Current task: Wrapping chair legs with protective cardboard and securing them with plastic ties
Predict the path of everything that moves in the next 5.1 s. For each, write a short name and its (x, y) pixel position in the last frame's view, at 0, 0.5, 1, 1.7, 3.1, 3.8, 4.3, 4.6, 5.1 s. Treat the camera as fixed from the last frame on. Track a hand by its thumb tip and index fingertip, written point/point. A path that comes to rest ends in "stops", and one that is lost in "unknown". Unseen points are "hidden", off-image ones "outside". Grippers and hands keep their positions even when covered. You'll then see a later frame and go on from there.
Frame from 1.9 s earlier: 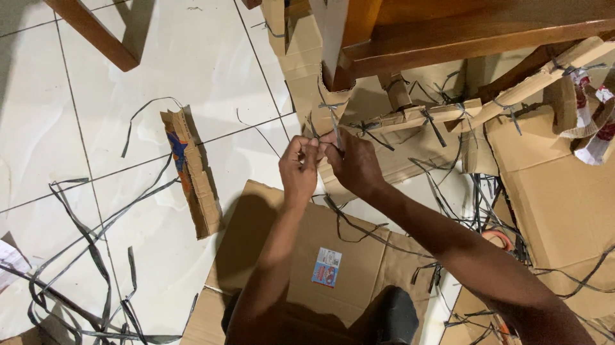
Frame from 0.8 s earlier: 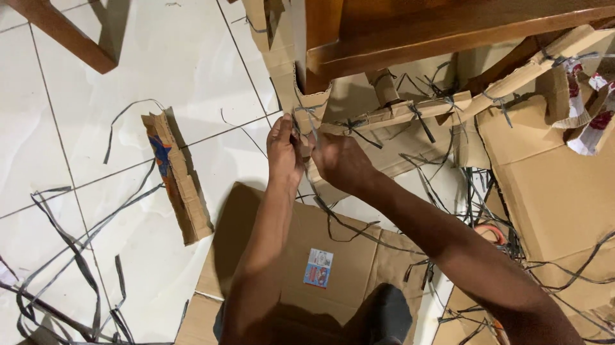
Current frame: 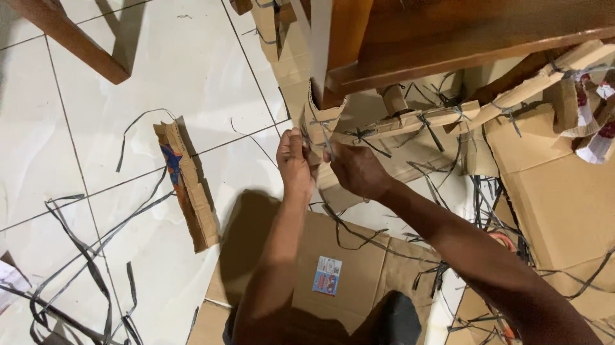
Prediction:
left hand: (296, 129)/(306, 148) (295, 140)/(309, 150) (301, 147)/(310, 159) (291, 144)/(307, 156) (296, 146)/(308, 158) (299, 150)/(307, 163) (299, 149)/(307, 161) (300, 149)/(307, 156) (306, 149)/(297, 145)
right hand: (329, 157)/(333, 162) (329, 157)/(332, 159) (331, 159)/(322, 154) (331, 155)/(324, 156) (320, 165)/(327, 166) (317, 152)/(316, 148) (316, 155)/(313, 154) stops

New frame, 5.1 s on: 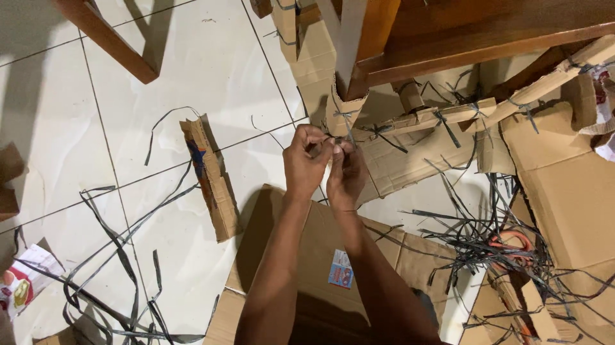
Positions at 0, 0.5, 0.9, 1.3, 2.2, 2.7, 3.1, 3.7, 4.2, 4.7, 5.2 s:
right hand: (338, 148)/(337, 147) (336, 146)/(336, 145) (336, 147)/(338, 145) (336, 151)/(338, 147) (332, 151)/(335, 146) (335, 150)/(335, 146) (338, 148)/(337, 143) (339, 150)/(338, 147) (336, 148)/(339, 145) (337, 146)/(341, 145) (342, 152)/(348, 153)

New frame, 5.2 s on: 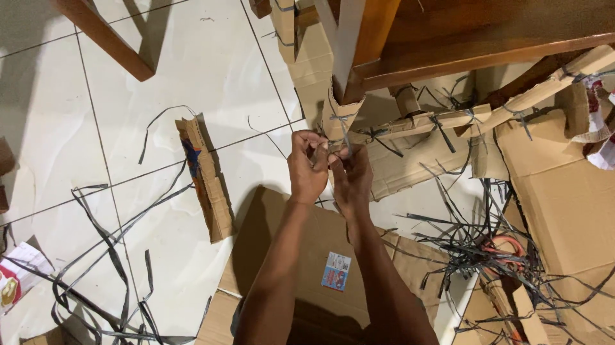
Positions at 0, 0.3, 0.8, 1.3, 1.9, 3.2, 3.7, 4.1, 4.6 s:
short dark plastic tie: (332, 146) (330, 144) (330, 144) (330, 142) (330, 148) (328, 143) (332, 142) (320, 134) (320, 134)
left hand: (322, 144)/(316, 140) (324, 141)/(318, 138) (328, 145)/(328, 144) (332, 140)/(330, 143) (331, 139)/(330, 145) (325, 139)/(324, 144) (328, 144)/(325, 138) (321, 149)/(319, 143) (266, 176)/(265, 170)
right hand: (334, 155)/(340, 155) (332, 155)/(339, 152) (330, 156)/(328, 156) (331, 157)/(326, 162) (328, 158)/(323, 166) (334, 146)/(333, 152) (340, 147)/(336, 154) (336, 159)/(332, 161) (289, 178)/(286, 178)

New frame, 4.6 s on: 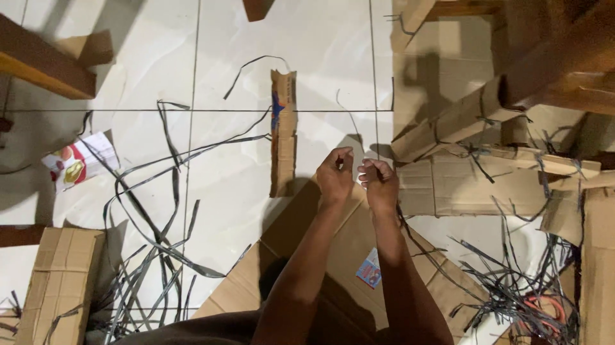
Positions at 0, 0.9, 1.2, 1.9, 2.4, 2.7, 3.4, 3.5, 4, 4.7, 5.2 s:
folded cardboard strip with blue and orange print: (283, 133) (279, 121) (279, 81) (224, 90) stops
long black plastic tie: (183, 160) (183, 160) (183, 160) (179, 171) (270, 180) (411, 191) (363, 155) (359, 167) (404, 209) (411, 226) (400, 243)
left hand: (348, 154)/(350, 148) (273, 165)/(268, 160) (277, 132)/(274, 126) (271, 148)/(271, 148) (401, 167)/(399, 162) (399, 185)/(398, 182) (337, 127)/(329, 126) (344, 141)/(341, 139) (395, 184)/(385, 190) (407, 174)/(394, 183) (405, 180)/(392, 186)
right hand: (368, 164)/(364, 163) (364, 175)/(361, 173) (349, 164)/(346, 163) (340, 170)/(338, 169) (419, 151)/(410, 153) (464, 187)/(461, 186) (420, 218)/(416, 222) (403, 235)/(401, 236) (411, 193)/(406, 194) (415, 185)/(411, 189) (412, 187)/(403, 179)

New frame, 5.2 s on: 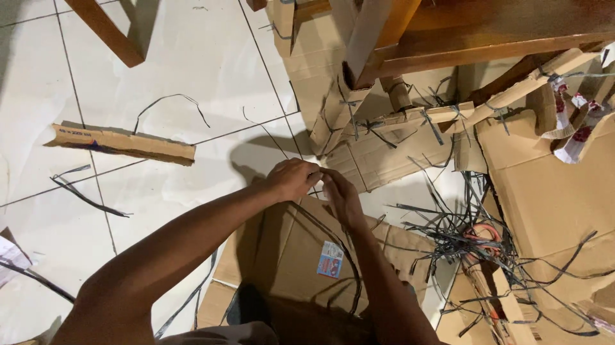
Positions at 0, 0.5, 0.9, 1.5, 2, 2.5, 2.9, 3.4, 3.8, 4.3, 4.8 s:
long black plastic tie: (332, 230) (328, 213) (321, 207) (316, 197) (324, 200) (312, 214) (314, 216) (304, 218) (302, 218) (307, 224) (307, 224)
left hand: (319, 171)/(311, 180) (325, 154)/(321, 118) (342, 140)/(328, 115) (339, 136)/(335, 117) (337, 134)/(337, 119) (313, 152)/(302, 158) (312, 144)/(314, 150) (318, 152)/(315, 155) (315, 158)/(316, 160) (310, 158)/(310, 157) (316, 146)/(316, 154)
right hand: (324, 175)/(318, 171) (322, 162)/(334, 145) (319, 148)/(321, 149) (342, 144)/(344, 141) (330, 140)/(328, 149) (336, 142)/(338, 144) (328, 150)/(327, 153) (313, 169)/(312, 165) (323, 151)/(321, 156) (317, 152)/(318, 159) (321, 166)/(320, 167)

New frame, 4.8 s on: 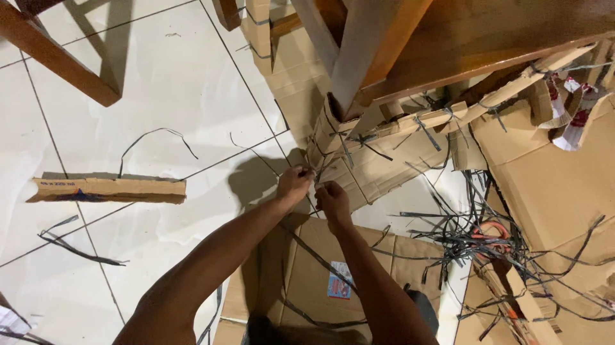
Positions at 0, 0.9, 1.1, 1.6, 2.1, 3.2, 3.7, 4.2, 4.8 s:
left hand: (312, 170)/(312, 177) (311, 175)/(308, 177) (311, 176)/(309, 179) (312, 178)/(310, 178) (301, 165)/(304, 167) (305, 165)/(299, 168) (279, 162)/(273, 172) (295, 174)/(291, 173) (301, 171)/(298, 173)
right hand: (319, 189)/(318, 189) (308, 191)/(311, 185) (315, 185)/(319, 181) (315, 170)/(320, 170) (317, 188)/(324, 182) (318, 178)/(317, 181) (318, 185)/(318, 186) (317, 185)/(316, 185) (322, 185)/(320, 185)

